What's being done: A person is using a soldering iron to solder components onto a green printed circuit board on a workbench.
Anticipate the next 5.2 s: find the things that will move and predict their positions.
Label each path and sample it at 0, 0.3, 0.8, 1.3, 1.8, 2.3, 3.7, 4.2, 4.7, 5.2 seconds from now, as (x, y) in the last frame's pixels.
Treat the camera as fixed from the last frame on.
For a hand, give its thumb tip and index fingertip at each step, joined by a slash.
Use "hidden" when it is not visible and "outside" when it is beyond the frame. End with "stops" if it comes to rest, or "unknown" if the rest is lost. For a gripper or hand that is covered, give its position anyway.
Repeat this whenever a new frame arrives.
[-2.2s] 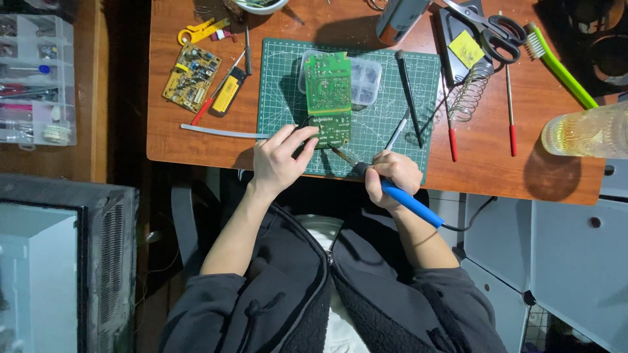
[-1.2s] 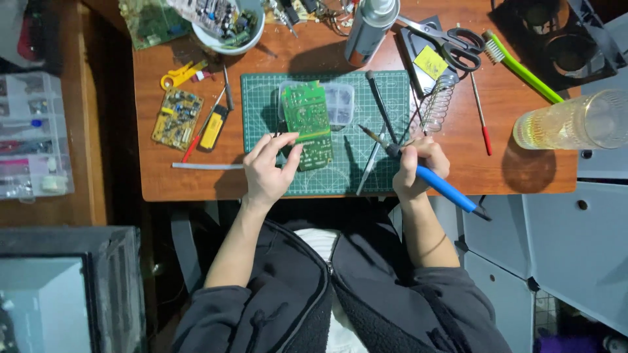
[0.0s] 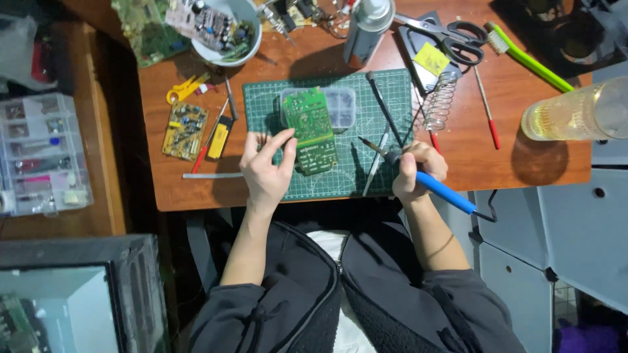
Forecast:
blue-handled soldering iron: (417, 175) (421, 177) (417, 176) (419, 176) (398, 177) (395, 177) (396, 176) (399, 179) (405, 181) (409, 178)
green printed circuit board: (310, 131) (313, 128) (312, 128) (312, 128) (313, 128) (313, 127) (316, 129) (318, 131) (319, 132) (322, 137)
left hand: (292, 138)/(293, 133) (292, 138)/(291, 132) (298, 140)/(296, 132) (296, 138)/(288, 128) (306, 143)/(294, 140) (305, 142)/(294, 141) (305, 145)/(296, 143) (307, 146)/(297, 145) (307, 147)/(296, 147) (308, 151)/(298, 152)
right hand: (407, 153)/(405, 164) (411, 154)/(410, 166) (406, 152)/(406, 165) (409, 153)/(408, 164) (386, 157)/(385, 167) (383, 157)/(383, 165) (387, 157)/(386, 165) (391, 160)/(389, 167) (399, 164)/(396, 170) (403, 159)/(398, 167)

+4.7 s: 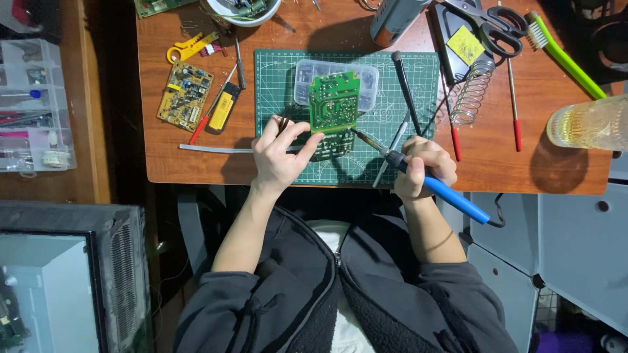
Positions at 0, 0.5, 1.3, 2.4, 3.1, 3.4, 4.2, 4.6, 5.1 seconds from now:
blue-handled soldering iron: (420, 176) (425, 174) (432, 171) (426, 170) (424, 173) (425, 177) stops
right hand: (416, 158)/(411, 163) (421, 153)/(414, 160) (426, 144)/(420, 158) (414, 142)/(410, 161) (412, 143)/(409, 162) (414, 150)/(410, 166) (412, 149)/(409, 167) (415, 149)/(409, 164) (418, 153)/(410, 165)

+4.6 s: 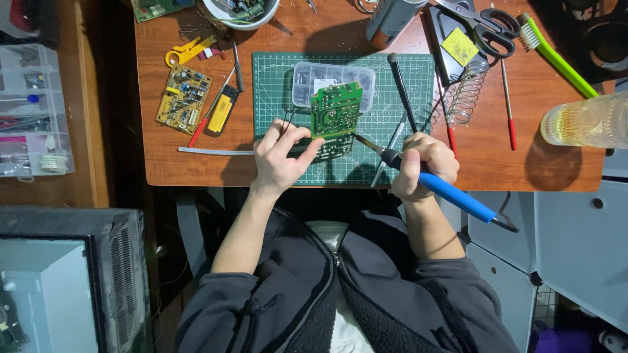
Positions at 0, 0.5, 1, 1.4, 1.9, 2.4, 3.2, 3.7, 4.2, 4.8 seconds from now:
blue-handled soldering iron: (423, 177) (421, 179) (408, 177) stops
left hand: (320, 137)/(308, 137) (319, 133)/(307, 132) (316, 128)/(304, 126) (318, 127)/(306, 125) (318, 127)/(305, 124) (318, 127)/(306, 123) (318, 127)/(305, 124) (321, 130)/(306, 126) (322, 133)/(305, 133) (321, 134)/(306, 134)
right hand: (412, 148)/(407, 164) (414, 152)/(408, 164) (401, 156)/(396, 165) (397, 155)/(392, 164) (396, 153)/(392, 162) (398, 156)/(394, 163) (399, 153)/(394, 160) (402, 154)/(398, 161) stops

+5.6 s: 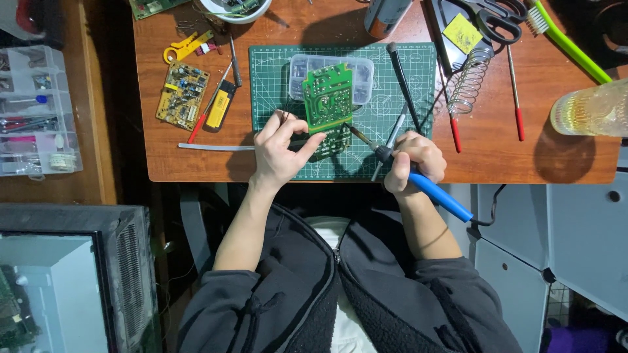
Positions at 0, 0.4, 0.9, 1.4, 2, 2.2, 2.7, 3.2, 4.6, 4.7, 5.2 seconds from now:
right hand: (403, 151)/(397, 160) (407, 155)/(399, 160) (412, 159)/(401, 160) (413, 165)/(400, 158) (419, 165)/(404, 158) (410, 155)/(401, 158) (415, 156)/(401, 159) stops

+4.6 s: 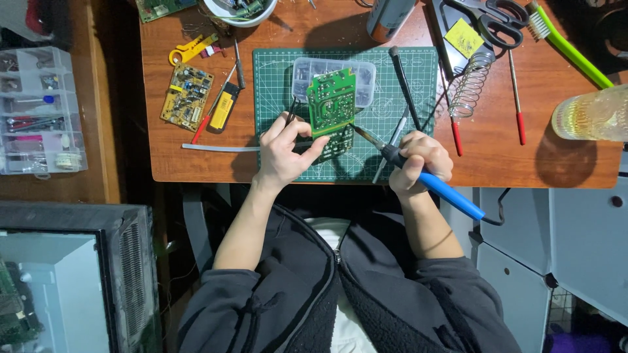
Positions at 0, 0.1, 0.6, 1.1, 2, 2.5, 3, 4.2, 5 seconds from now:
blue-handled soldering iron: (417, 173) (415, 171) (417, 173) (417, 173) (403, 171) (405, 170) (405, 170) (411, 173) (411, 175)
right hand: (418, 160)/(405, 159) (414, 155)/(403, 157) (418, 157)/(406, 159) (418, 157)/(405, 159) (390, 151)/(387, 154) (395, 147)/(391, 156) (393, 149)/(390, 154) (407, 155)/(399, 158) (406, 160)/(399, 162)

